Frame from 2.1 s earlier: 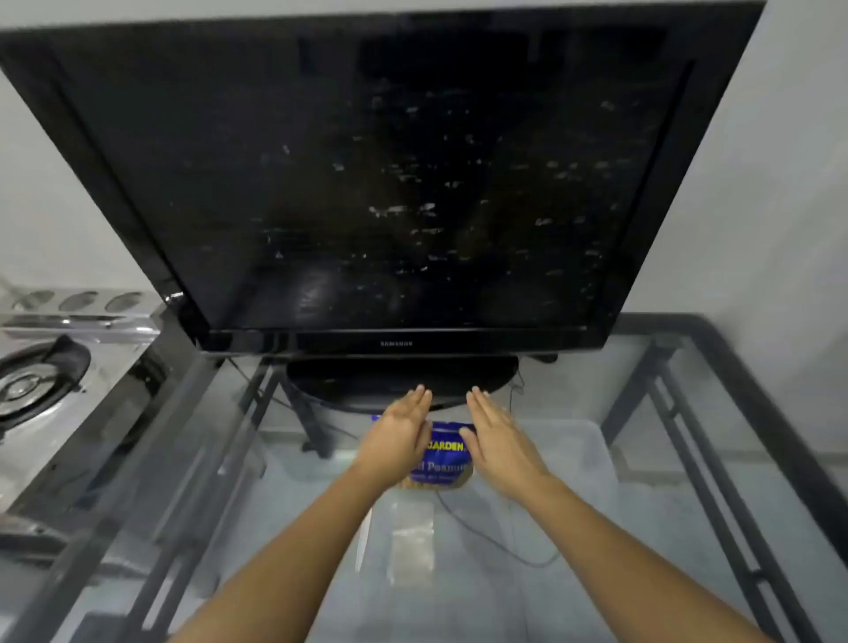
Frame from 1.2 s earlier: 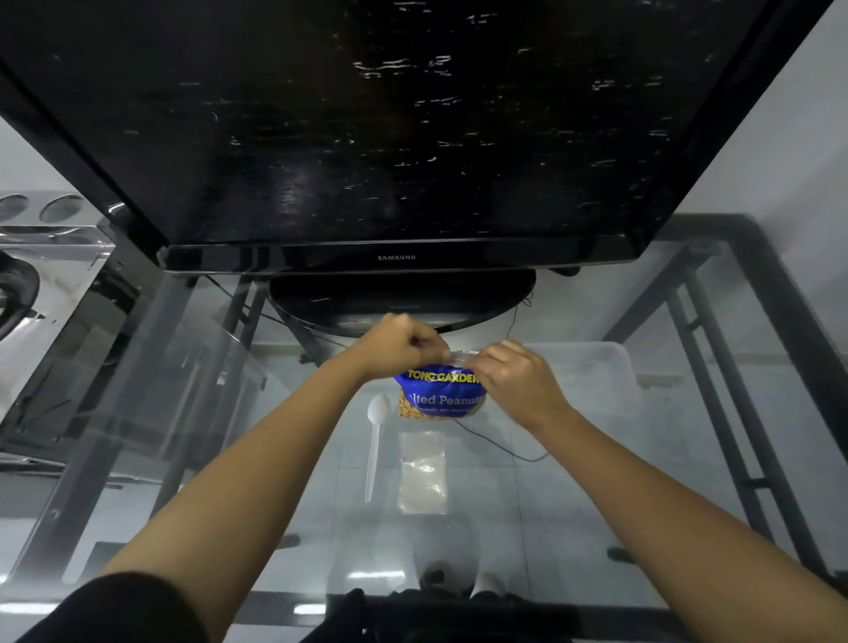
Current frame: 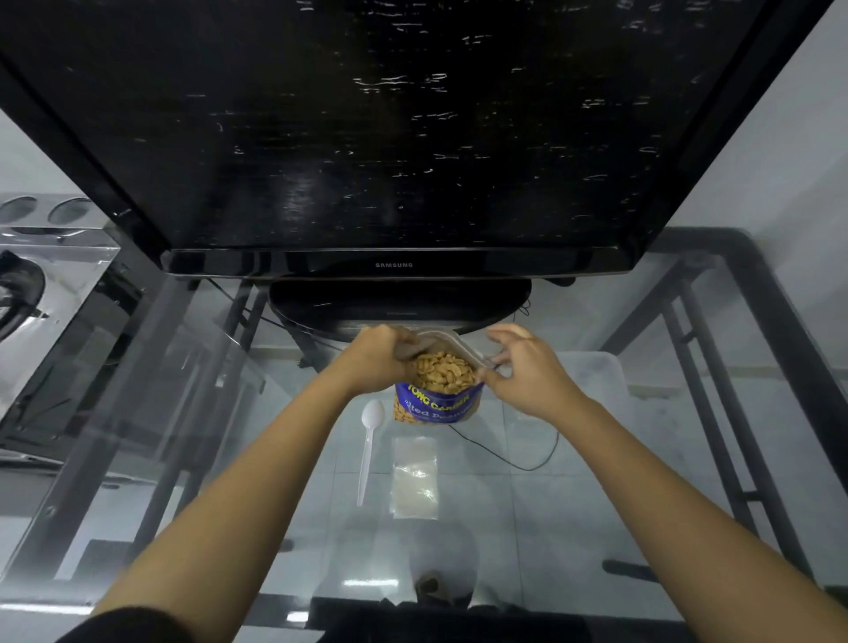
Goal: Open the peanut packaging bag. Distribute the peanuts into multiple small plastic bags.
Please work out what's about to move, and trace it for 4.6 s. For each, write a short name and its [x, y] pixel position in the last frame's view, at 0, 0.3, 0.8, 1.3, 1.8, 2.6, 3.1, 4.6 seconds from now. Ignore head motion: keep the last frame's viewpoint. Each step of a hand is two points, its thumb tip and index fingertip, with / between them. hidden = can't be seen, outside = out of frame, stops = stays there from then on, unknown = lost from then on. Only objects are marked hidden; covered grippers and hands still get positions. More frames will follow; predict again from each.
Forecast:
white plastic spoon: [367, 448] [367, 448] [369, 436] [354, 385] [398, 341] stops
small clear plastic bag: [415, 477] [415, 477] [415, 477] [415, 477] [415, 477] [415, 477] [417, 471] [445, 462]
left hand: [418, 368]/[421, 333] [416, 366]/[423, 333] [372, 449]/[358, 442] [350, 414]/[349, 422] [387, 313]/[383, 330] [412, 482]/[407, 465] [418, 494]/[417, 488] [415, 449]/[420, 442]
right hand: [476, 369]/[481, 331] [478, 364]/[463, 359] [471, 359]/[469, 337] [471, 360]/[471, 334] [470, 359]/[470, 334] [458, 488]/[466, 444] [459, 497]/[469, 453] [461, 466]/[472, 422]

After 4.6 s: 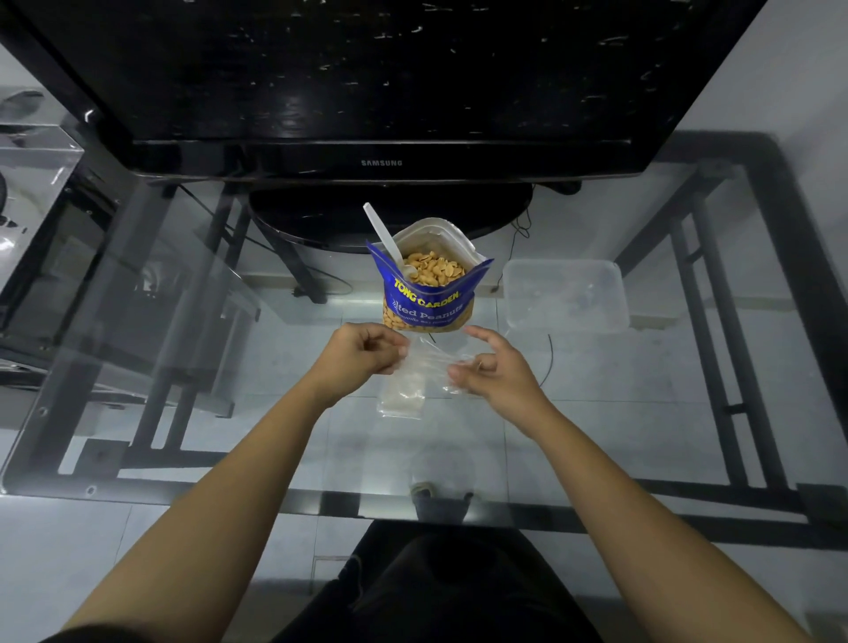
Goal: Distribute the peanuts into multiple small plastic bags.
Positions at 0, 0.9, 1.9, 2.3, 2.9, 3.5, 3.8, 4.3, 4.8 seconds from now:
white plastic spoon: [388, 240] [388, 240] [377, 257] [386, 257] [386, 208] [403, 259] [397, 256] [396, 255] [385, 250]
small clear plastic bag: [432, 363] [428, 352] [467, 291] [472, 279] [464, 258] [483, 277] [484, 279] [486, 279] [493, 265]
left hand: [401, 350]/[407, 344] [417, 347]/[400, 319] [351, 222]/[360, 235] [353, 223]/[358, 236] [342, 156]/[353, 171] [397, 227]/[397, 245] [382, 223]/[386, 240] [372, 219]/[378, 234] [348, 213]/[355, 225]
right hand: [448, 366]/[462, 326] [410, 371]/[425, 315] [436, 309]/[457, 262] [443, 293]/[466, 249] [426, 267]/[451, 222] [453, 259]/[473, 238] [455, 260]/[471, 239] [459, 263]/[471, 242] [460, 262]/[483, 230]

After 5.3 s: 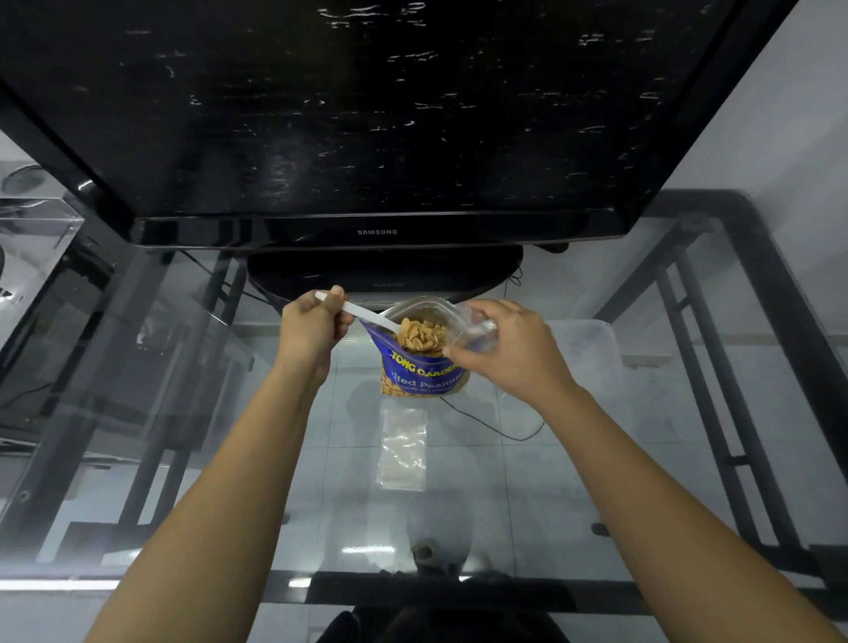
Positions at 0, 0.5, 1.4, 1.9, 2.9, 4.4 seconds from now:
white plastic spoon: [375, 318] [370, 304] [357, 206] [375, 321] stops
small clear plastic bag: [476, 337] [467, 334] [458, 309] [478, 332] [608, 466] [605, 459]
left hand: [336, 287]/[345, 299] [326, 272]/[335, 281] [320, 151]/[328, 173] [382, 303]/[342, 272] [594, 477]/[588, 481] [395, 441]/[394, 437]
right hand: [444, 345]/[466, 301] [439, 347]/[460, 301] [431, 308]/[460, 273] [469, 295]/[487, 300] [618, 436]/[619, 430] [439, 459]/[446, 422]

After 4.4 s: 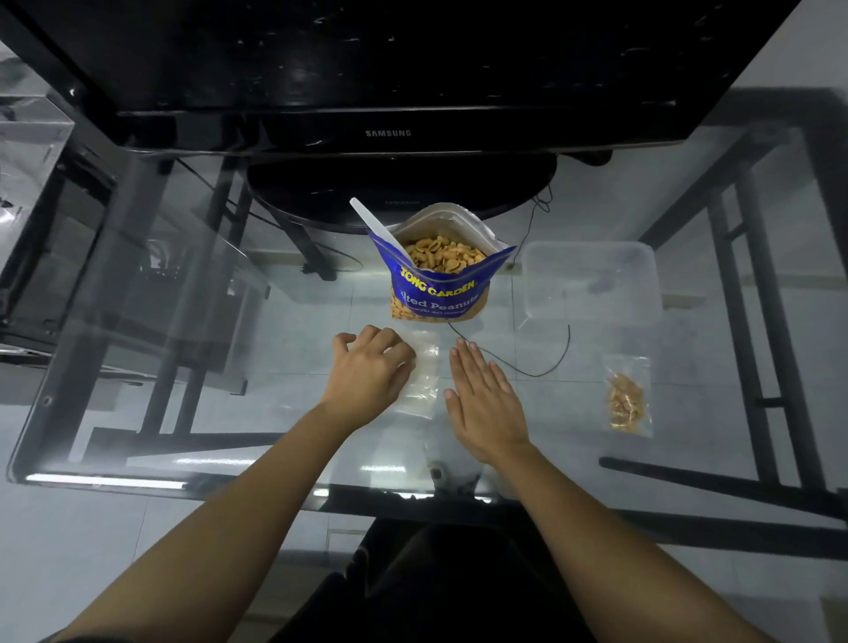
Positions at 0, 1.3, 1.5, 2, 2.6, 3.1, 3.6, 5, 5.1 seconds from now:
white plastic spoon: [382, 231] [382, 231] [382, 231] [382, 231] [396, 222] [418, 238] [375, 189] [422, 235] [421, 235]
small clear plastic bag: [419, 371] [464, 348] [464, 346] [484, 317] [503, 270] [507, 263] [486, 232] [515, 254] [515, 253]
left hand: [404, 364]/[403, 360] [414, 342]/[426, 343] [420, 337]/[431, 334] [362, 233]/[354, 239] [361, 189]/[371, 193] [369, 217]/[380, 218] [311, 166]/[323, 159] [381, 212]/[393, 213] [374, 213]/[385, 213]
right hand: [449, 383]/[459, 348] [482, 361]/[509, 287] [438, 380]/[461, 290] [448, 336]/[470, 284] [466, 283]/[488, 242] [477, 274]/[499, 237] [459, 251]/[484, 206] [483, 247]/[501, 221] [487, 244]/[506, 218]

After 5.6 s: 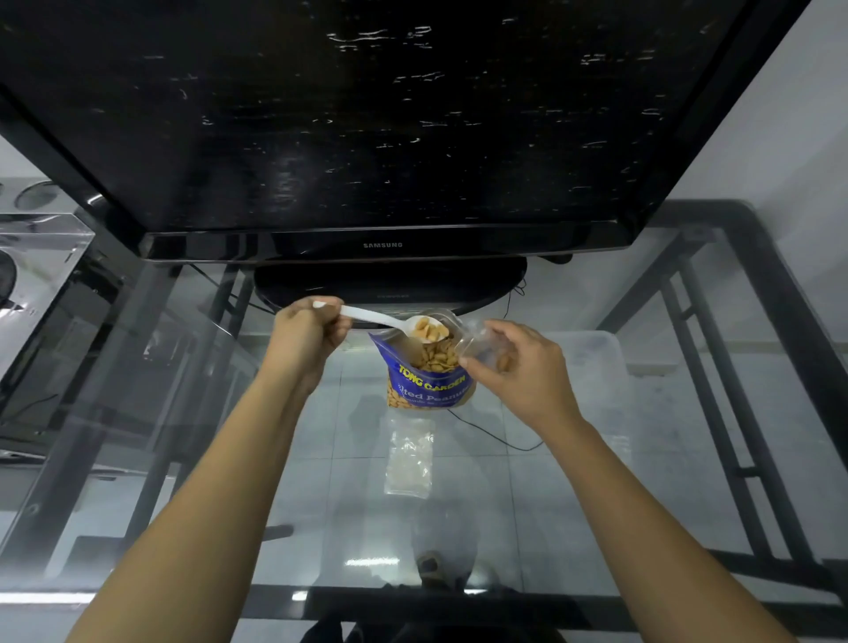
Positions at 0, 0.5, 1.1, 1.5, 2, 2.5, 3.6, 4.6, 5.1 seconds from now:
white plastic spoon: [380, 318] [411, 287] [383, 336] stops
small clear plastic bag: [486, 346] [461, 322] [523, 375] [561, 433] [584, 479] [575, 486] stops
small clear plastic bag: hidden hidden hidden hidden hidden [413, 458] [433, 468] [477, 425] [465, 401]
left hand: [331, 307]/[340, 302] [372, 257]/[379, 263] [401, 336]/[382, 301] [536, 434]/[537, 426] [568, 482]/[563, 481] [482, 447]/[478, 437] [406, 430]/[411, 438] [434, 398]/[438, 406] [417, 376]/[427, 372]
right hand: [464, 357]/[487, 322] [433, 332]/[459, 296] [500, 356]/[526, 343] [554, 402]/[562, 389] [597, 458]/[592, 455] [541, 450]/[535, 437] [440, 453]/[455, 430] [499, 420]/[514, 360] [507, 397]/[516, 334]

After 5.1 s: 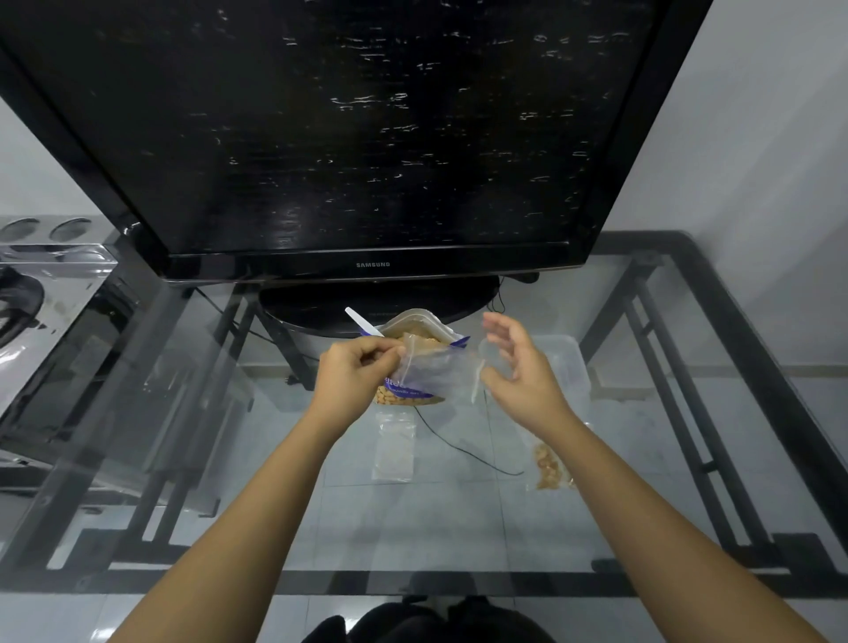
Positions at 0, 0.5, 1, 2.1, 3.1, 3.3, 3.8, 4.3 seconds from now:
white plastic spoon: [364, 323] [364, 323] [384, 335] [400, 335] [401, 333] [402, 334] [375, 329] [375, 268]
small clear plastic bag: [437, 370] [440, 362] [466, 348] [467, 342] [466, 341] [468, 341] [463, 331] [433, 313]
left hand: [398, 351]/[406, 349] [409, 346]/[418, 343] [375, 306]/[370, 312] [363, 314]/[370, 323] [371, 308]/[379, 323] [372, 308]/[378, 320] [335, 308]/[342, 318] [350, 234]/[357, 248]
right hand: [470, 364]/[476, 314] [413, 378]/[426, 333] [438, 356]/[455, 327] [447, 345]/[461, 321] [444, 348]/[458, 321] [446, 349]/[460, 322] [440, 343]/[458, 313] [404, 322]/[422, 293]

